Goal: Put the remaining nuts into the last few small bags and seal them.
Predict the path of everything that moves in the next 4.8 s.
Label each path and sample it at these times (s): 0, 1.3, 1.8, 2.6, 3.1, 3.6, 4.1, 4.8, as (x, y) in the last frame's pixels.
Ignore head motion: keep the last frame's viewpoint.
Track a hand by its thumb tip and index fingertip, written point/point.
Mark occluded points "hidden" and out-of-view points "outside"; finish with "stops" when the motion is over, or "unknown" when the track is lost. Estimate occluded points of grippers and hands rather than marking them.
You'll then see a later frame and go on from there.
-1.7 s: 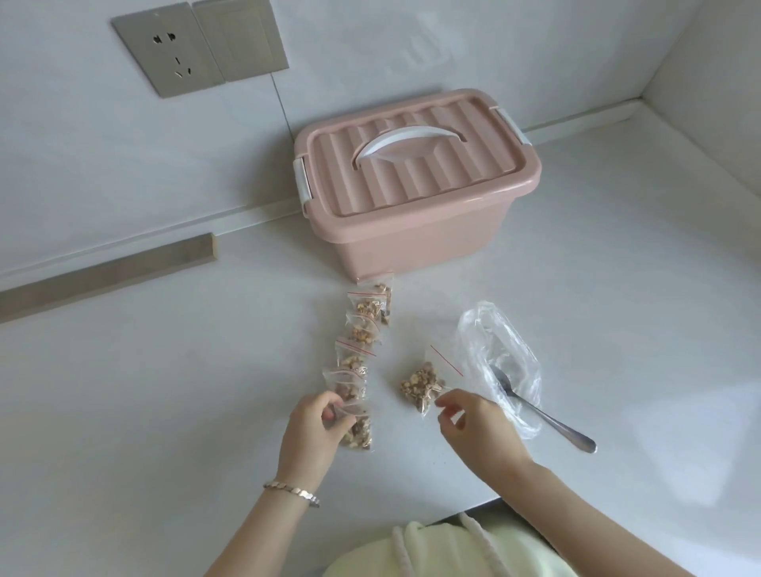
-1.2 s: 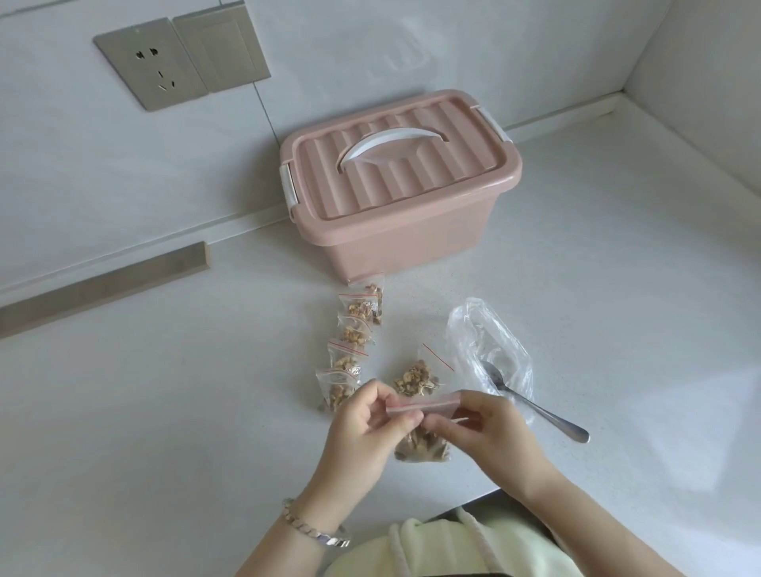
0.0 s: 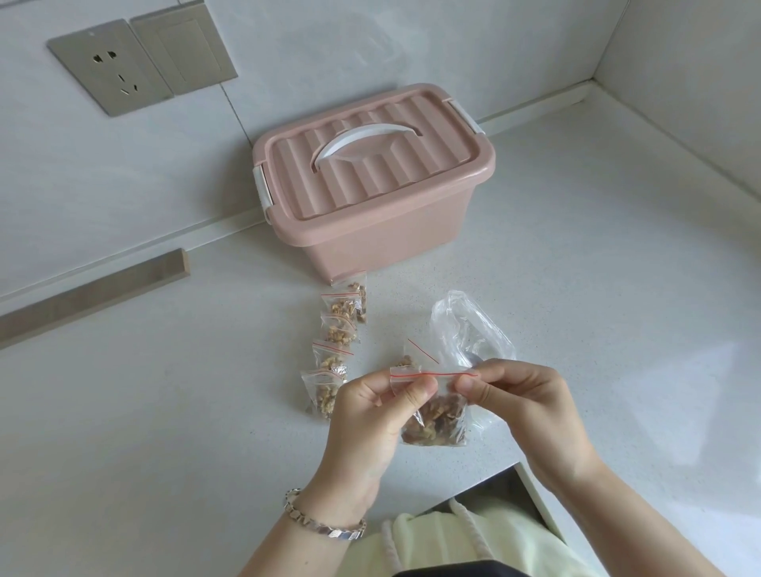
small zip bag of nuts: (434, 412) (446, 409) (392, 438) (391, 355) stops
small zip bag of nuts: (325, 394) (325, 394) (325, 394) (328, 404) (411, 397) (423, 404) (419, 406) (426, 407)
left hand: (440, 384)/(450, 372) (429, 402)/(425, 404) (396, 418)/(385, 426) (337, 396)/(336, 399) (437, 387)/(429, 370) (430, 364)/(441, 365) (426, 364)/(436, 376) (432, 367)/(440, 366)
right hand: (458, 386)/(453, 392) (472, 385)/(461, 380) (406, 422)/(410, 432) (405, 398)/(409, 367) (418, 379)/(414, 383) (437, 368)/(435, 379) (450, 368)/(444, 384) (442, 368)/(439, 383)

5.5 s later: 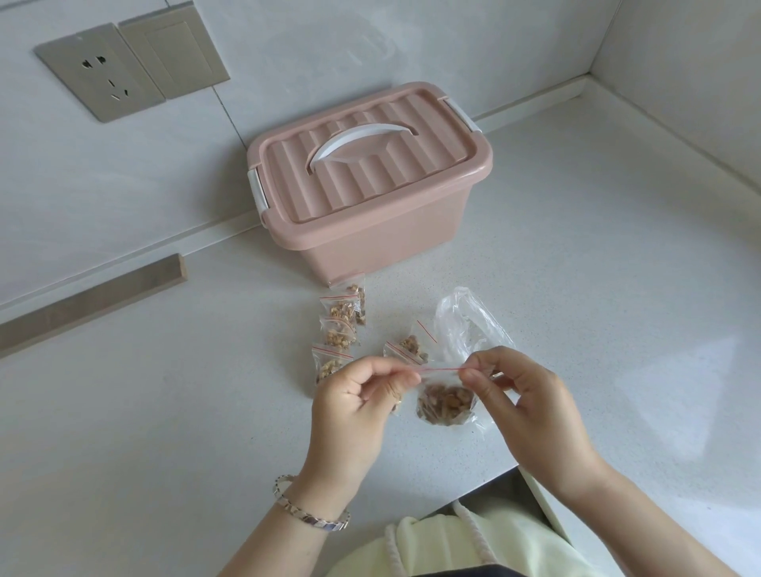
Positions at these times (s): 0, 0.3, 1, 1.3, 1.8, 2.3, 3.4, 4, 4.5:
small zip bag of nuts: (445, 399) (445, 398) (453, 406) (448, 415) (416, 436) (408, 435) hidden hidden hidden
small zip bag of nuts: (329, 365) (329, 365) (329, 365) (329, 365) (329, 365) (329, 365) (383, 379) (429, 404) (434, 404)
left hand: (421, 374)/(423, 370) (418, 371)/(421, 369) (439, 384)/(443, 381) (441, 393)/(440, 380) (408, 421)/(405, 415) (384, 412)/(384, 415) (373, 364)/(361, 372) (438, 368)/(452, 367) (436, 372)/(446, 367)
right hand: (455, 370)/(457, 383) (460, 370)/(458, 381) (461, 381)/(450, 389) (446, 397)/(437, 401) (432, 424)/(435, 413) (405, 419)/(408, 431) (399, 393)/(398, 366) (441, 379)/(431, 371) (455, 379)/(450, 379)

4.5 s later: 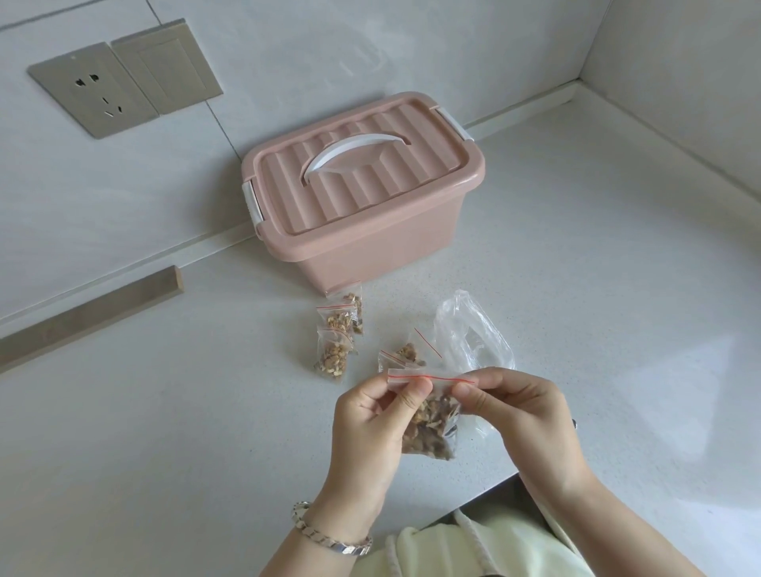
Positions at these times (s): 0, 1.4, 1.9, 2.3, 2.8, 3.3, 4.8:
small zip bag of nuts: (429, 419) (427, 428) (388, 431) (395, 425) stops
small zip bag of nuts: (334, 355) (334, 355) (334, 355) (332, 349) (376, 367) (433, 389) (423, 417)
left hand: (432, 384)/(442, 378) (408, 417)/(398, 416) (344, 385)/(331, 364) (346, 361)/(325, 356) (400, 385)/(377, 366) (437, 369)/(439, 353) (419, 379)/(435, 370)
right hand: (451, 391)/(446, 390) (434, 399)/(444, 402) (393, 405)/(390, 414) (426, 397)/(414, 383) (383, 380)/(385, 360) (458, 366)/(430, 363) (449, 378)/(437, 383)

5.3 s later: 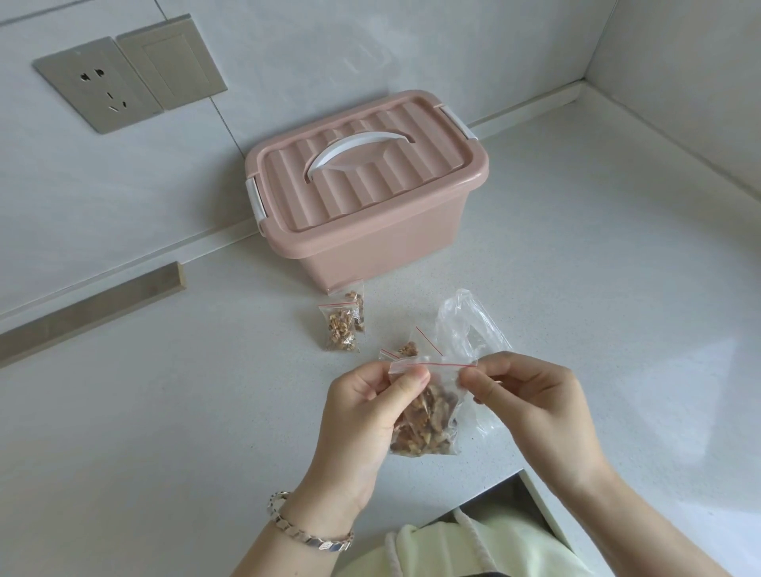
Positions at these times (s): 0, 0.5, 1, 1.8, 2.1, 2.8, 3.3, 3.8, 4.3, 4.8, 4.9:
small zip bag of nuts: (426, 413) (434, 414) (444, 423) (434, 439) (428, 447) (388, 424) (404, 293) (422, 330) stops
small zip bag of nuts: (340, 326) (340, 326) (340, 326) (340, 326) (340, 326) (340, 326) (340, 326) (345, 332) (397, 369) (429, 392) (429, 388)
left hand: (436, 374)/(439, 371) (441, 378)/(437, 383) (457, 391)/(463, 390) (393, 401)/(395, 392) (426, 417)/(417, 417) (374, 407)/(378, 414) (334, 320)/(312, 299) (344, 327)/(344, 324) (392, 336)/(384, 331) (433, 345)/(438, 342) (434, 343)/(441, 344)
right hand: (455, 372)/(460, 391) (454, 381)/(450, 385) (458, 395)/(450, 396) (444, 410)/(446, 419) (435, 416)/(437, 428) (399, 408)/(406, 407) (407, 302)/(411, 306) (410, 335)/(403, 328) (410, 345)/(397, 340) (435, 353)/(423, 351) (435, 356)/(423, 349)

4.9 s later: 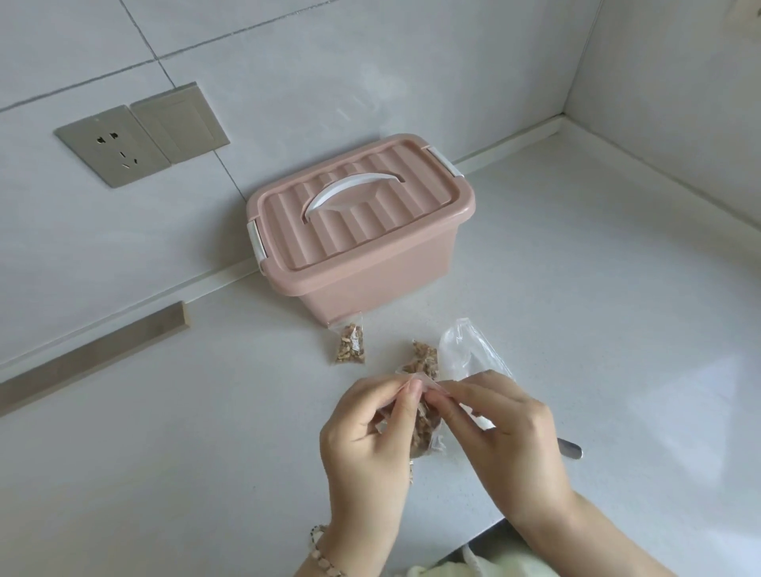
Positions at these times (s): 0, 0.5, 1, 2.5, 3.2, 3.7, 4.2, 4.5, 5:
small zip bag of nuts: (422, 422) (426, 451) (428, 456) (416, 452) (377, 438) (367, 435) (365, 439) (365, 439) hidden
small zip bag of nuts: (350, 341) (350, 341) (350, 341) (350, 341) (350, 341) (350, 341) (353, 340) (356, 354) (398, 389)
left hand: (425, 378)/(432, 379) (424, 393)/(435, 390) (437, 405)/(441, 403) (410, 429)/(412, 421) (377, 412)/(373, 412) (367, 401)/(362, 412) (361, 344)/(339, 343) (370, 366)/(355, 363) (425, 402)/(405, 378)
right hand: (427, 390)/(416, 384) (446, 394)/(433, 408) (449, 404)/(438, 416) (427, 420)/(434, 428) (387, 419)/(416, 414) (428, 394)/(432, 396) (438, 383)/(437, 387) (429, 374)/(430, 377) (408, 387)/(408, 379)

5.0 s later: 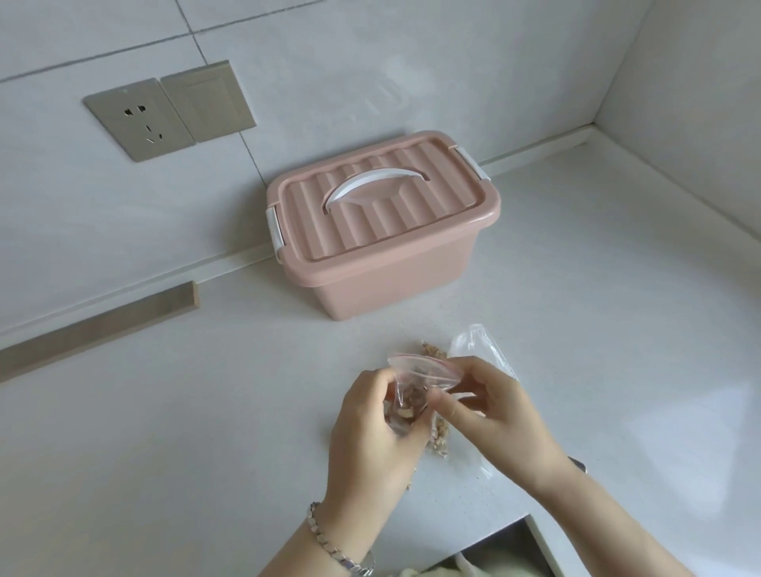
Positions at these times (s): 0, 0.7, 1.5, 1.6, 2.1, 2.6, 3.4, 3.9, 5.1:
small zip bag of nuts: (413, 393) (456, 440) (445, 446) (447, 445) (450, 450) (469, 455) (448, 447) (434, 436) (380, 394)
left hand: (441, 409)/(420, 382) (455, 395)/(460, 394) (440, 404)/(451, 399) (440, 402)/(449, 399) (456, 406)/(448, 404) (471, 427)/(472, 414) (426, 420)/(422, 415) (414, 409)/(420, 404) (313, 398)/(316, 399)
right hand: (424, 392)/(424, 383) (455, 418)/(449, 403) (484, 411)/(473, 416) (481, 410)/(471, 415) (472, 414)/(459, 410) (471, 424)/(464, 429) (453, 421)/(447, 422) (448, 397)/(442, 408) (381, 369)/(389, 370)

